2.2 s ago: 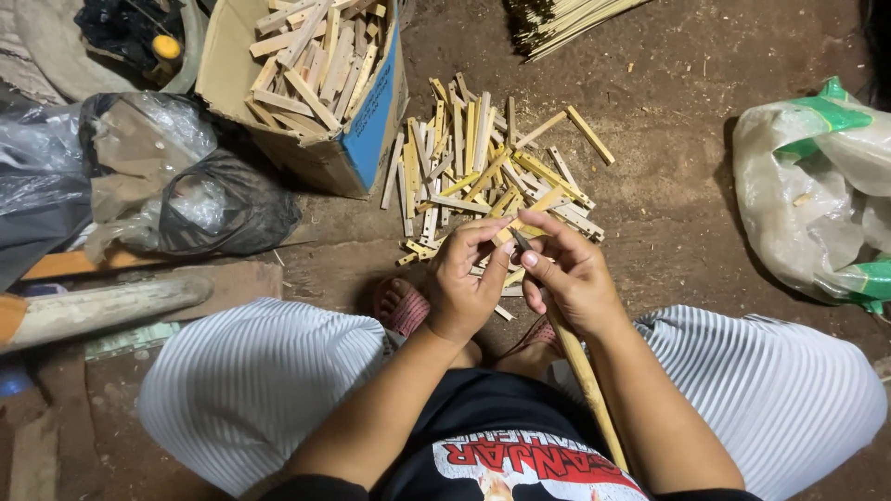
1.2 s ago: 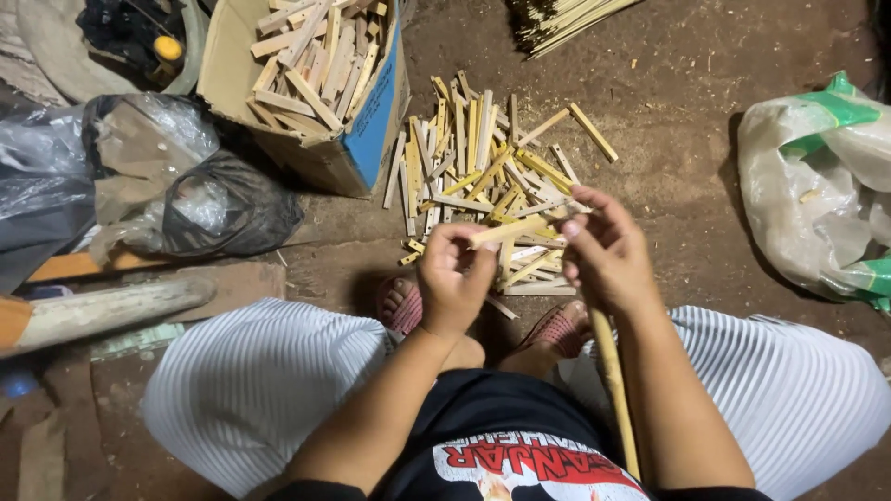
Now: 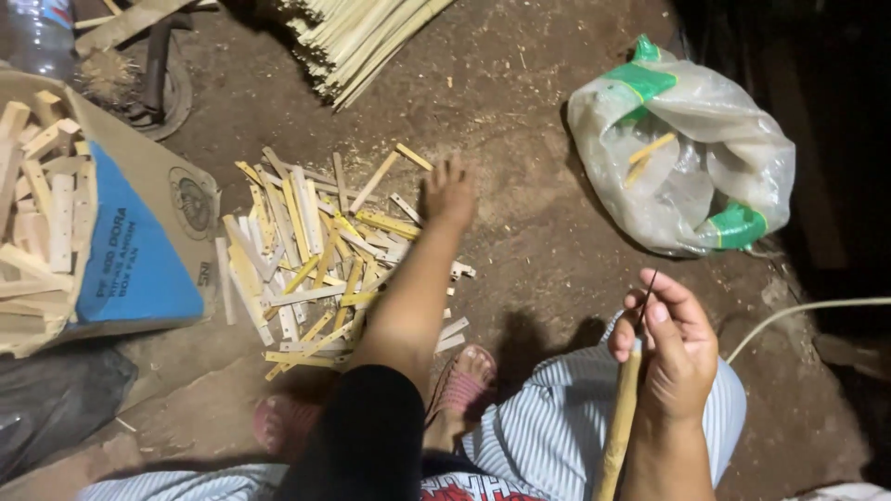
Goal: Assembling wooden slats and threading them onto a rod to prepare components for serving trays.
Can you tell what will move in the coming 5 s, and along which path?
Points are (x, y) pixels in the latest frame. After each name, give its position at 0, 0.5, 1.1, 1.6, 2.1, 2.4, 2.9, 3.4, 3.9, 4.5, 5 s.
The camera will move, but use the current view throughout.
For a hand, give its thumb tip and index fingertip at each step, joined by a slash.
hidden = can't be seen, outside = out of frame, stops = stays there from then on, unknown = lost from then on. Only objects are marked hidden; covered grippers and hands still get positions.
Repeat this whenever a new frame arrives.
carving knife with long wooden handle: (626, 392) (580, 380) (439, 490) outside (452, 464) outside outside outside outside outside outside
yellow wooden slat with holes: (422, 163) (443, 184) (306, 383) (235, 423) (230, 440) (259, 427) (268, 424) (267, 423) (260, 426) (258, 430) (257, 456)
left hand: (471, 194)/(472, 163) (450, 188)/(445, 184) (332, 388)/(318, 367) (281, 416)/(261, 390) (261, 430)/(264, 395) (273, 414)/(288, 392) (285, 412)/(283, 393) (288, 410)/(286, 398) (259, 407)/(281, 385) (273, 414)/(274, 403) (277, 440)/(268, 418)
right hand: (654, 307)/(650, 278) (575, 279)/(578, 253) (354, 389)/(341, 343) (298, 417)/(275, 383) (375, 342)/(357, 310) (303, 437)/(286, 388) (296, 442)/(279, 396) (308, 431)/(285, 399) (327, 402)/(305, 356) (306, 431)/(284, 393) (324, 421)/(299, 380)

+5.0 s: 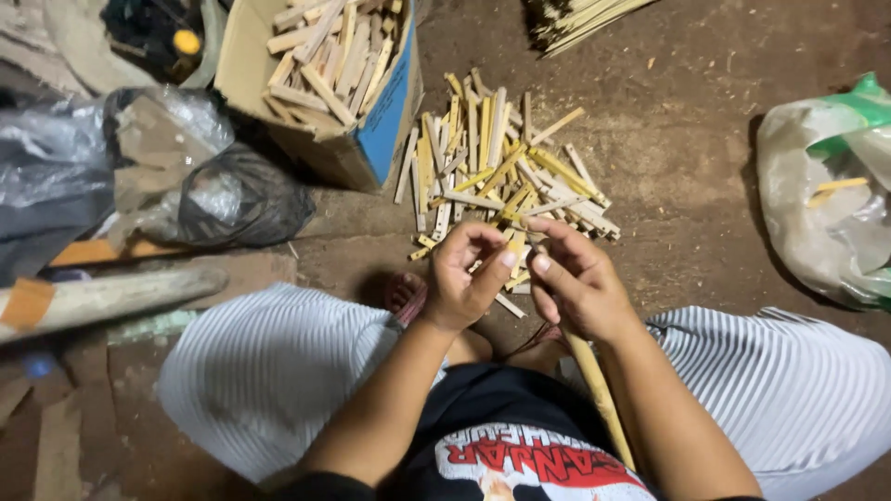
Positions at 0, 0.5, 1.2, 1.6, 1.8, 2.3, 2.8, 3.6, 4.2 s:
carving knife with long wooden handle: (586, 359) (593, 351) (582, 356) (605, 354) (590, 357) (593, 346) (597, 346) (588, 351) (609, 343)
yellow wooden slat with holes: (514, 249) (517, 254) (512, 242) (521, 245) (524, 240) (496, 257) (490, 231) (491, 291) (517, 225)
left hand: (511, 255)/(501, 239) (518, 257)/(513, 251) (506, 243)/(507, 242) (522, 252)/(521, 253) (523, 244)/(522, 243) (468, 214)/(487, 221) (435, 206)/(455, 201) (519, 249)/(529, 236) (496, 231)/(487, 221)
right hand: (538, 261)/(528, 224) (550, 244)/(541, 220) (528, 264)/(521, 230) (564, 241)/(556, 216) (545, 262)/(535, 228) (559, 240)/(550, 215) (547, 261)/(551, 226) (543, 252)/(535, 224) (576, 226)/(572, 205)

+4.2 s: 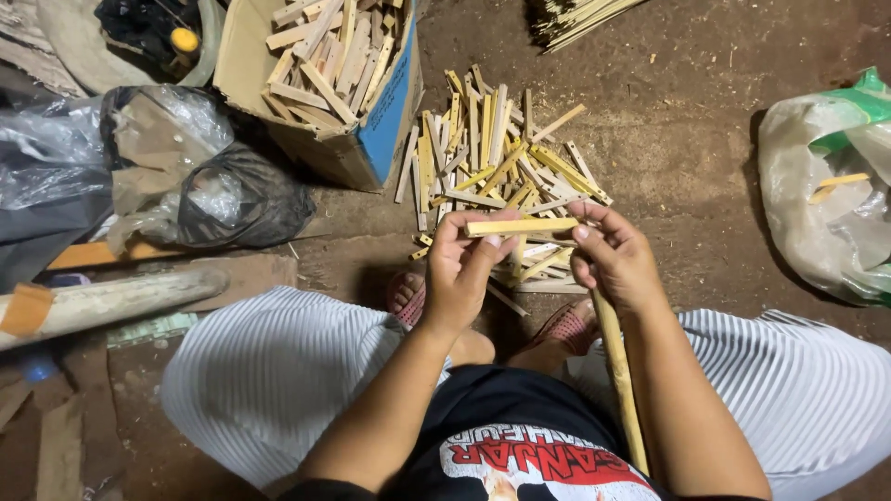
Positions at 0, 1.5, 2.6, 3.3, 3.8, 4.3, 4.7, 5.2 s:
carving knife with long wooden handle: (614, 345) (594, 348) (598, 350) (681, 374) (606, 370) stops
yellow wooden slat with holes: (521, 227) (517, 240) (522, 235) (534, 243) stops
left hand: (500, 234)/(490, 224) (534, 258)/(529, 236) (527, 250)/(530, 232) (542, 236)/(548, 233) (543, 243)/(542, 240) (545, 245)/(542, 246) (546, 244)/(542, 244) (538, 243)/(537, 247)
right hand: (580, 228)/(576, 205) (544, 246)/(539, 217) (549, 246)/(541, 221) (684, 247)/(686, 207) (554, 271)/(548, 232) (558, 271)/(549, 234) (560, 276)/(553, 233) (560, 265)/(549, 233)

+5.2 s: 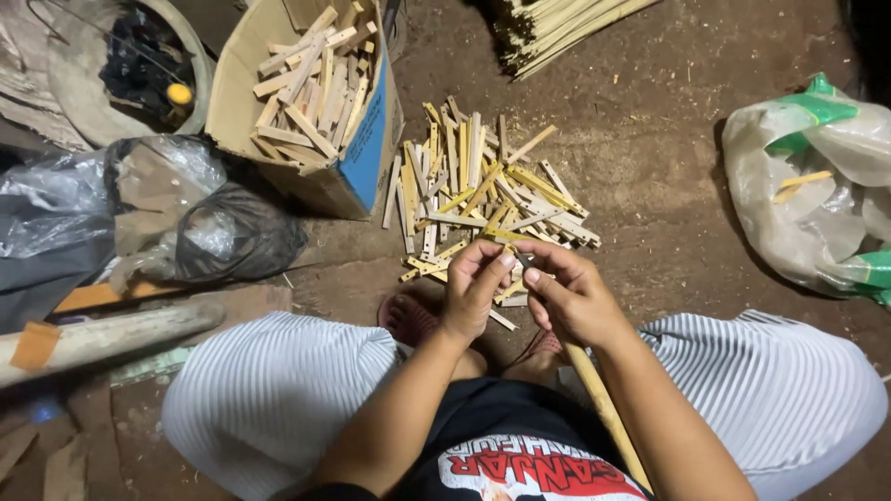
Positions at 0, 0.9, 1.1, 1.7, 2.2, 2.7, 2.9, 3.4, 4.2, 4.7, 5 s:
carving knife with long wooden handle: (586, 370) (581, 372) (581, 372) (581, 371) (580, 374) (616, 362) (625, 356) (637, 361) (738, 333) (669, 353) (608, 374)
yellow wooden slat with holes: (507, 255) (509, 254) (505, 257) (504, 251) (507, 260) (509, 286) (509, 256) (553, 273) (834, 149) stops
small pale wooden slat: hidden hidden hidden hidden hidden hidden hidden hidden hidden (568, 201) (532, 243)
left hand: (509, 253)/(510, 258) (503, 254)/(513, 255) (499, 257)/(506, 259) (489, 246)/(511, 243) (504, 260)/(513, 264) (489, 246)/(501, 235) (459, 234)/(459, 212) (509, 299)/(519, 279) (605, 215)/(601, 191) (576, 214)/(575, 201) (529, 259)/(530, 235)
right hand: (532, 273)/(520, 244) (524, 282)/(516, 246) (524, 281)/(510, 249) (528, 278)/(518, 238) (525, 285)/(513, 250) (586, 253)/(577, 231) (600, 239)/(592, 221) (611, 235)/(610, 218) (752, 236)/(747, 211) (646, 238)/(644, 216) (557, 272)/(552, 239)

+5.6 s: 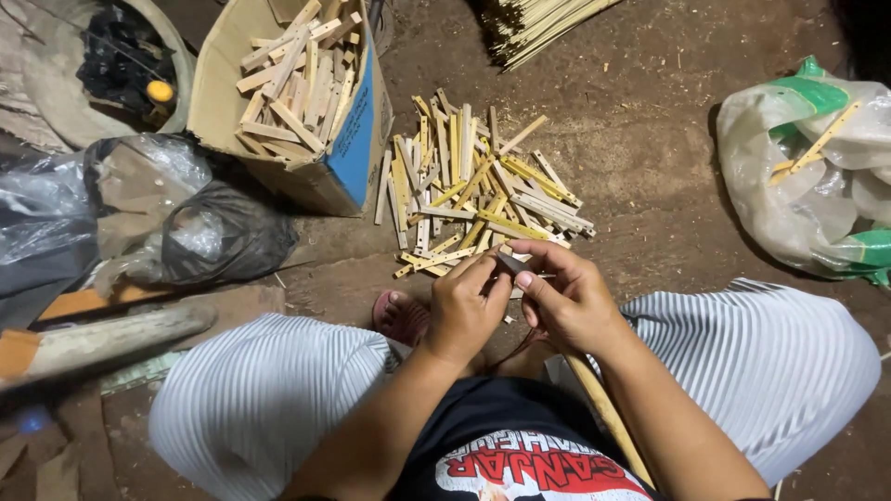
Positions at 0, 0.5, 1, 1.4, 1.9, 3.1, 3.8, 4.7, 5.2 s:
left hand: (503, 272)/(502, 266) (516, 266)/(513, 253) (494, 262)/(497, 246) (503, 269)/(496, 262) (506, 266)/(495, 264) (498, 264)/(492, 263) (502, 265)/(493, 264) (494, 251)/(509, 253) (495, 260)/(500, 266)
right hand: (522, 276)/(512, 246) (540, 268)/(526, 242) (522, 286)/(512, 243) (516, 295)/(507, 255) (525, 284)/(509, 254) stops

